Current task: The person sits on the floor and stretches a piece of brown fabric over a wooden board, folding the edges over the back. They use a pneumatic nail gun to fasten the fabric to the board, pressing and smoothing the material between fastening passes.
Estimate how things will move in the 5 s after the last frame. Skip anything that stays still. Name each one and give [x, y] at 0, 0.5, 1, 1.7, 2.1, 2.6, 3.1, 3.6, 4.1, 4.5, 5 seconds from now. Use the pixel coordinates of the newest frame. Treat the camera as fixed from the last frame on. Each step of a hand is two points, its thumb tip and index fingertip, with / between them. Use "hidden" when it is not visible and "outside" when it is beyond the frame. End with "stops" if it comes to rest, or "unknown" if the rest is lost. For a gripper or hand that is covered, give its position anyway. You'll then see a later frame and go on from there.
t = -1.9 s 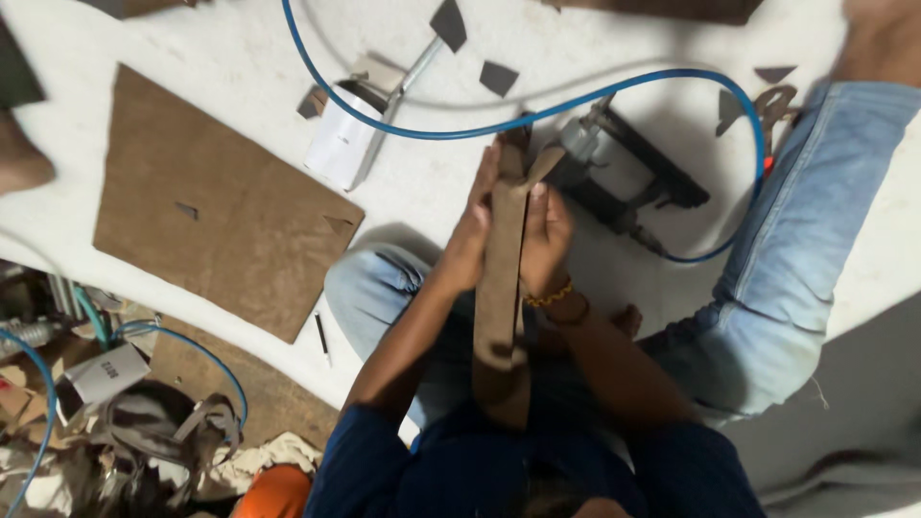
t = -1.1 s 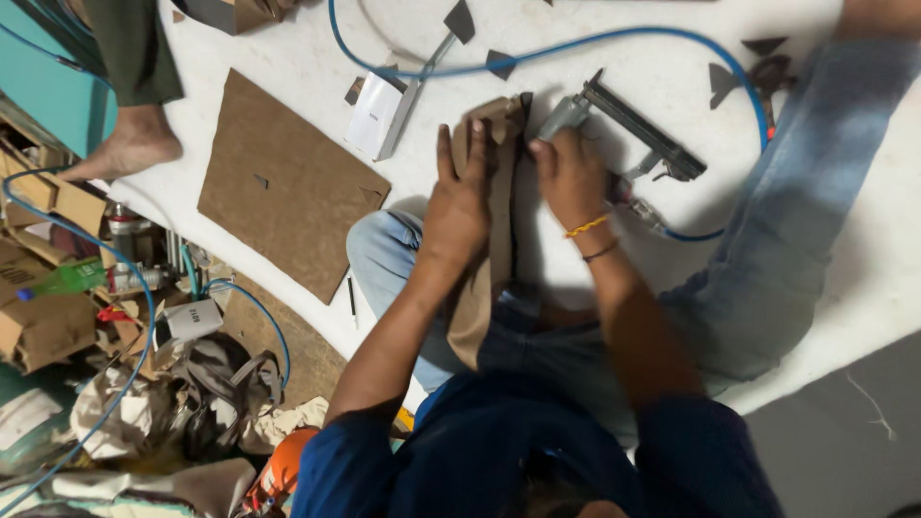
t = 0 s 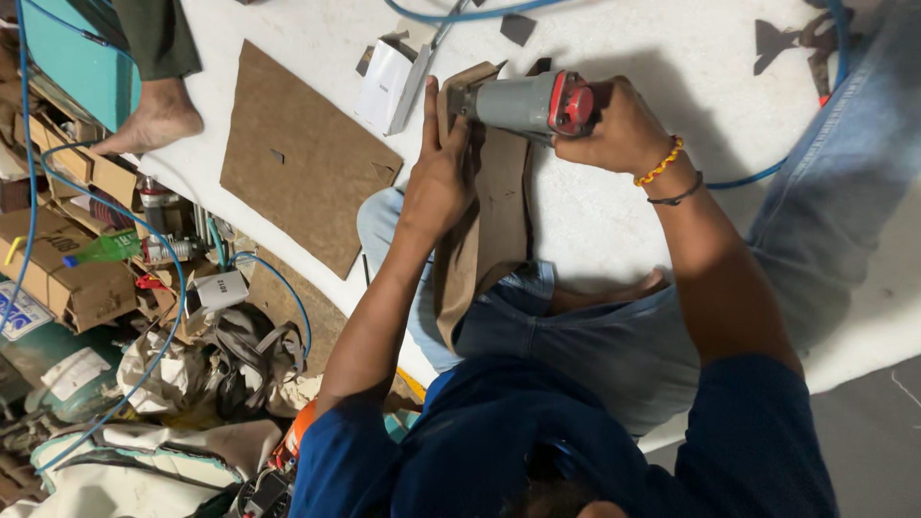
board wrapped in brown fabric: [485, 196] [487, 191] [507, 184] [542, 190] [531, 189] [504, 159] [488, 162] [479, 168] stops
grey and red pneumatic nail gun: [540, 112] [552, 92] [622, 134] [621, 143] [621, 143] [621, 143] [623, 129] [513, 120] [546, 89] [513, 123] [505, 169]
left hand: [470, 150]/[467, 113] [465, 152]/[465, 90] [509, 123]/[456, 62] [510, 105]/[522, 69] [551, 163]/[528, 100] [496, 140]/[494, 67] [465, 131]/[466, 72] [454, 150]/[460, 117] [458, 152]/[435, 88] [457, 151]/[397, 91] [453, 163]/[382, 105]
right hand: [561, 141]/[569, 125] [575, 117]/[588, 84] [578, 132]/[591, 123] [564, 92]/[553, 97] [547, 110]/[545, 105] [517, 71]/[512, 66] [617, 152]/[627, 118] [543, 144]/[547, 120] [561, 118]/[563, 92] [535, 149]/[540, 122] [526, 188]/[527, 156]

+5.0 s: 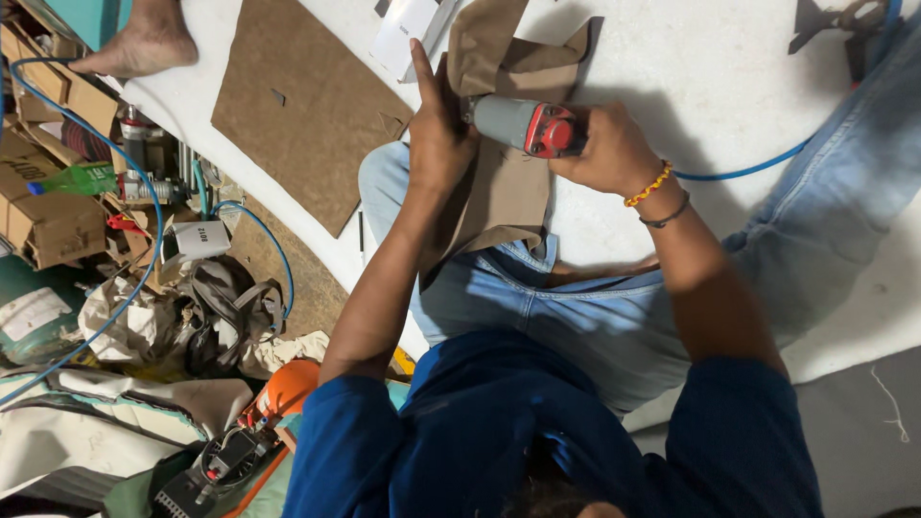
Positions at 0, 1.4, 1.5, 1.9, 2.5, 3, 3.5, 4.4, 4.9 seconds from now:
board wrapped in brown fabric: [492, 132] [519, 112] [517, 115] [518, 114] [491, 98] [483, 90] [485, 90] [537, 119] [542, 120]
grey and red pneumatic nail gun: [530, 127] [665, 79] [665, 79] [665, 79] [660, 73] [554, 109] [543, 77] [612, 107] [612, 107]
left hand: [469, 124]/[405, 47] [494, 66]/[514, 37] [498, 77]/[502, 28] [522, 135]/[520, 62] [467, 135]/[483, 72] [460, 133]/[474, 79] [460, 135]/[473, 81] [506, 181]/[508, 135] [534, 229]/[500, 165]
right hand: [543, 154]/[548, 122] [545, 63]/[534, 69] [547, 68]/[537, 71] [543, 62]/[533, 73] [607, 113]/[642, 82] [563, 136]/[570, 101] [563, 101]/[572, 78] [554, 175]/[531, 172] [535, 227]/[546, 207]

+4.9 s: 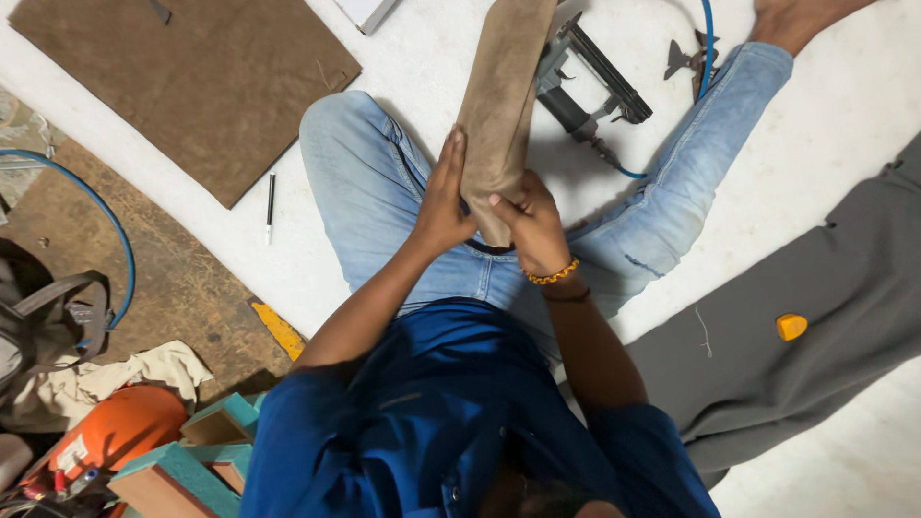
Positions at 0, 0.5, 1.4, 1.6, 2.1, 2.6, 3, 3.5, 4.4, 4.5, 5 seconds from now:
board wrapped in brown fabric: [502, 98] [507, 93] [517, 95] [543, 89] [496, 94] [512, 91] [502, 97] [504, 97] [522, 83] [520, 85] [494, 85]
left hand: [475, 204]/[458, 134] [499, 188]/[476, 128] [498, 185]/[492, 126] [531, 174]/[537, 122] [436, 107]/[434, 76] [520, 120]/[517, 74] [459, 98]/[473, 66] [487, 179]/[453, 117] [494, 175]/[476, 101] [473, 170]/[468, 109] [453, 80]/[479, 52]
right hand: [490, 196]/[498, 179] [528, 151]/[517, 160] [533, 143]/[538, 148] [591, 140]/[592, 151] [517, 112]/[504, 119] [503, 133]/[515, 119] [516, 130]/[510, 121] [519, 129]/[515, 124] [542, 109]/[532, 103] [537, 112]/[526, 103] [503, 114]/[504, 104]

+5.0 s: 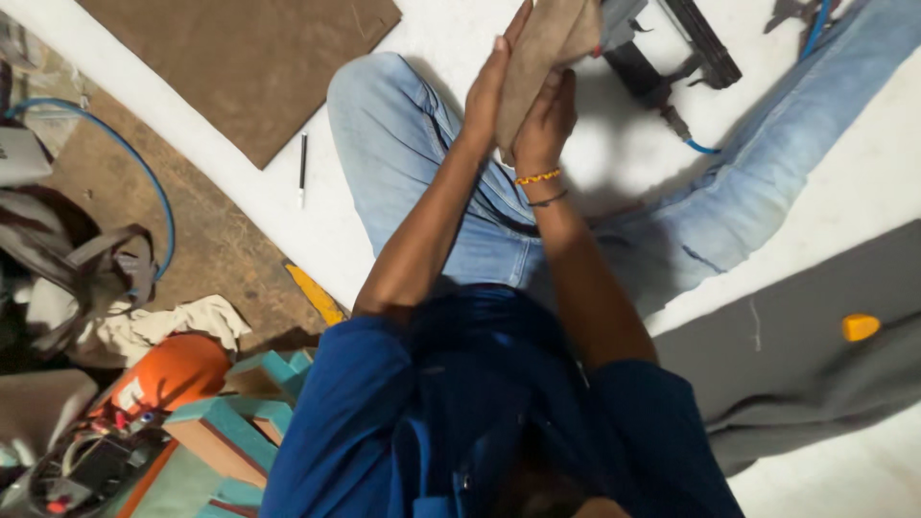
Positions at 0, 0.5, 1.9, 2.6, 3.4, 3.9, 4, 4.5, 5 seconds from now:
board wrapped in brown fabric: [550, 35] [546, 17] [516, 11] [515, 17] outside outside [576, 2] [560, 34] [551, 35]
grey and red pneumatic nail gun: [659, 40] [659, 40] [531, 150] [523, 157] [636, 64] [649, 74] stops
left hand: [503, 30]/outside [511, 114]/[497, 42] [469, 95]/[438, 35] [479, 92]/[439, 43] [506, 104]/[478, 49] [539, 152]/[517, 69] [518, 152]/[503, 68] [539, 11]/outside [520, 15]/outside
right hand: [557, 70]/[559, 55] [540, 67]/[530, 65] [530, 181]/[536, 167] [525, 188]/[533, 161] [605, 91]/[618, 71] [590, 34]/[562, 38] [586, 40]/[563, 43] [572, 67]/[556, 57] [564, 60]/[547, 57]

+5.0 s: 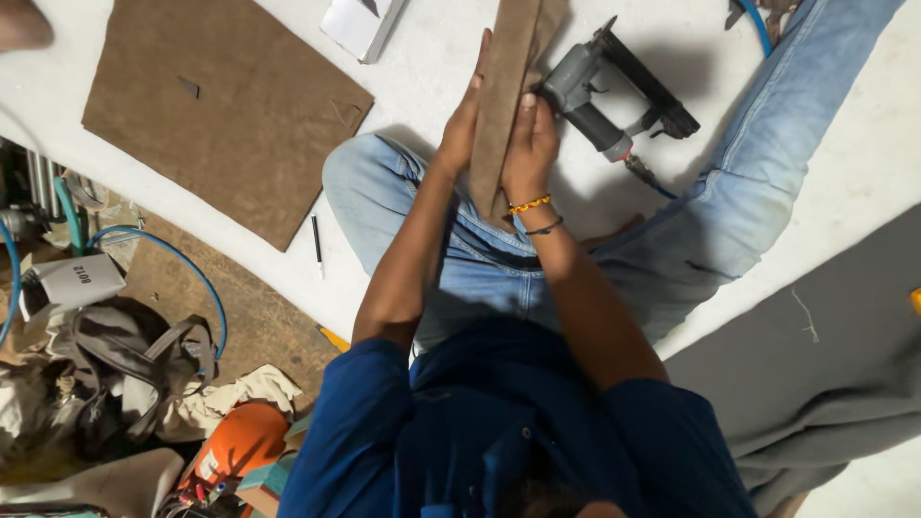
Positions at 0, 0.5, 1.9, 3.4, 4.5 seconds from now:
board wrapped in brown fabric: [511, 78] [526, 58] [495, 61] [474, 54] [505, 71]
grey and red pneumatic nail gun: [613, 92] [613, 92] [607, 95] [523, 136] [603, 73]
left hand: [476, 70]/[484, 31] [532, 170]/[544, 110] [488, 174]/[482, 90] [439, 149]/[446, 138] [505, 173]/[463, 112]
right hand: [526, 99]/[512, 98] [530, 113]/[527, 94] [517, 95]/[529, 99] [530, 160]/[528, 140] [508, 114]/[498, 119]

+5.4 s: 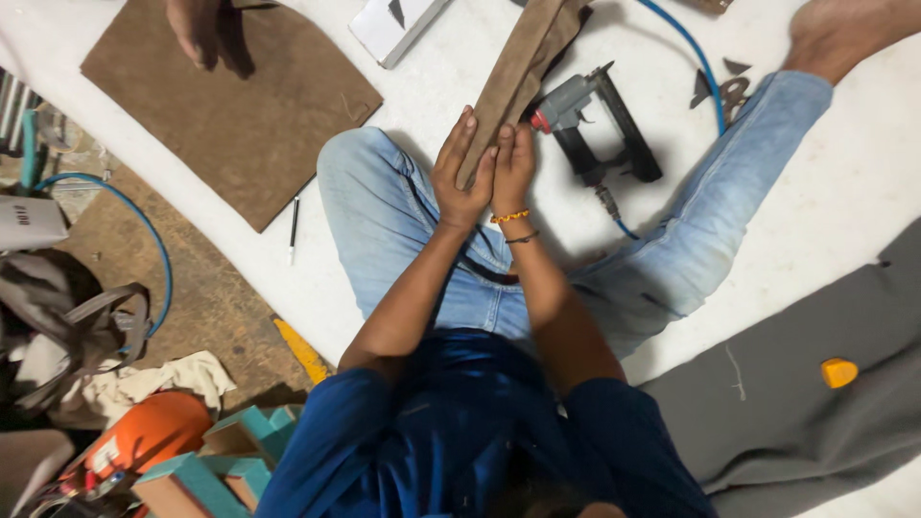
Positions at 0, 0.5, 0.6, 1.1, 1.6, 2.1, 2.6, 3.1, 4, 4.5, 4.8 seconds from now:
board wrapped in brown fabric: [521, 72] [532, 57] [532, 56] [518, 62] [514, 59] [514, 60] [537, 46] outside [581, 53] [580, 34] [579, 53]
grey and red pneumatic nail gun: [590, 129] [592, 125] [592, 125] [532, 141] [523, 152] [514, 159] [598, 129] [592, 141] stops
left hand: [488, 149]/[472, 115] [488, 115]/[479, 75] [483, 110]/[471, 69] [467, 108]/[451, 64] [464, 110]/[447, 65] [476, 110]/[453, 64] [484, 123]/[468, 71] [584, 40]/outside [535, 113]/[499, 94] [501, 123]/[484, 76] [506, 142]/[494, 87]
right hand: [507, 126]/[497, 127] [554, 163]/[585, 142] [562, 151]/[583, 128] [528, 177]/[540, 166] [519, 187]/[526, 176] [508, 198]/[513, 184] [580, 158]/[593, 141] [552, 160]/[568, 142] [601, 52]/[611, 21] [654, 50]/outside [550, 117]/[534, 80]

